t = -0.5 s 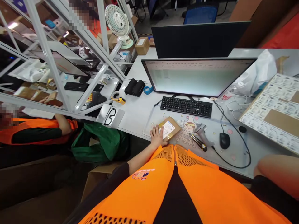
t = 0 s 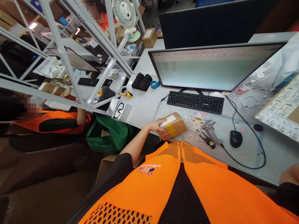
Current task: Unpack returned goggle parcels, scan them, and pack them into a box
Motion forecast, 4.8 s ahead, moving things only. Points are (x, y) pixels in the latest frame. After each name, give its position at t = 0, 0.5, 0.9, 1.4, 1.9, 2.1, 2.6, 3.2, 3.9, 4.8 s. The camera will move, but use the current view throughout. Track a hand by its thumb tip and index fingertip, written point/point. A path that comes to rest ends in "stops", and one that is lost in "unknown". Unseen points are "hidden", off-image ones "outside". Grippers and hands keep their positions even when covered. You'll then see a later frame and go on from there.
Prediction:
small taped brown parcel: (172, 126) (170, 116) (170, 124) (170, 124) (170, 124) (170, 123) (172, 133) (173, 124) (170, 124) (168, 125)
black and yellow utility knife: (206, 139) (202, 134) (199, 131) (188, 125) (183, 131) (185, 132) (192, 130) (186, 123) (199, 122) (190, 120)
left hand: (164, 133)/(166, 120) (167, 129)/(160, 113) (160, 131)/(164, 116) (160, 131)/(164, 116) (160, 131)/(163, 116) (163, 132)/(163, 116) (163, 135)/(175, 123) (168, 133)/(168, 116) (163, 134)/(159, 115) (161, 133)/(159, 117)

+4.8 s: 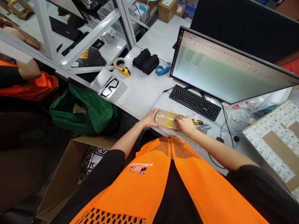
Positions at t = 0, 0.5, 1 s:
small taped brown parcel: (167, 120) (172, 121) (173, 122)
black and yellow utility knife: (194, 122) (190, 128) (192, 138)
left hand: (158, 127)/(160, 110) (167, 119)/(171, 114) (170, 117)/(172, 111)
right hand: (180, 122)/(177, 122) (188, 129)/(188, 126) (173, 132)/(170, 128)

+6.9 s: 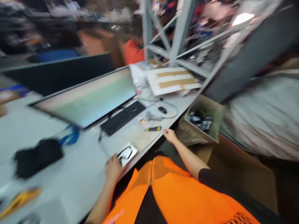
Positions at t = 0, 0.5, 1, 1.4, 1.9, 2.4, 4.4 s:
grey barcode scanner: (153, 116) (145, 121) (144, 123) (142, 124) (143, 114) (143, 112) hidden
white goggle box: (126, 154) (122, 163) (123, 157) (125, 152) (121, 155) (111, 167) hidden
left hand: (131, 156)/(125, 149) (128, 170)/(112, 170) (115, 163)/(126, 153) (120, 155)/(128, 149) (122, 155)/(122, 161) (118, 167)/(101, 181) outside
right hand: (164, 134)/(162, 133) (150, 125)/(150, 118) unknown

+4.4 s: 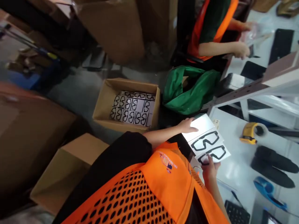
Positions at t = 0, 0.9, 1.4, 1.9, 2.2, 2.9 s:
white goggle box: hidden (141, 119) (128, 114) stops
pair of white goggle boxes: (202, 134) (127, 118) (120, 114) stops
left hand: (197, 128)/(195, 119) (121, 117)/(119, 113) (115, 113)/(114, 112) (120, 109)/(116, 107) (120, 110)/(116, 108) (122, 111)/(118, 109)

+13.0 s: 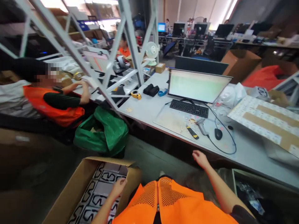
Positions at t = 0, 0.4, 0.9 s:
black computer mouse: (218, 134) (215, 128) (216, 130)
left hand: (129, 172)/(130, 173) (164, 122)/(163, 118) (167, 123)/(167, 118)
right hand: (193, 152)/(192, 153) (212, 129)/(216, 127) (213, 133)/(220, 129)

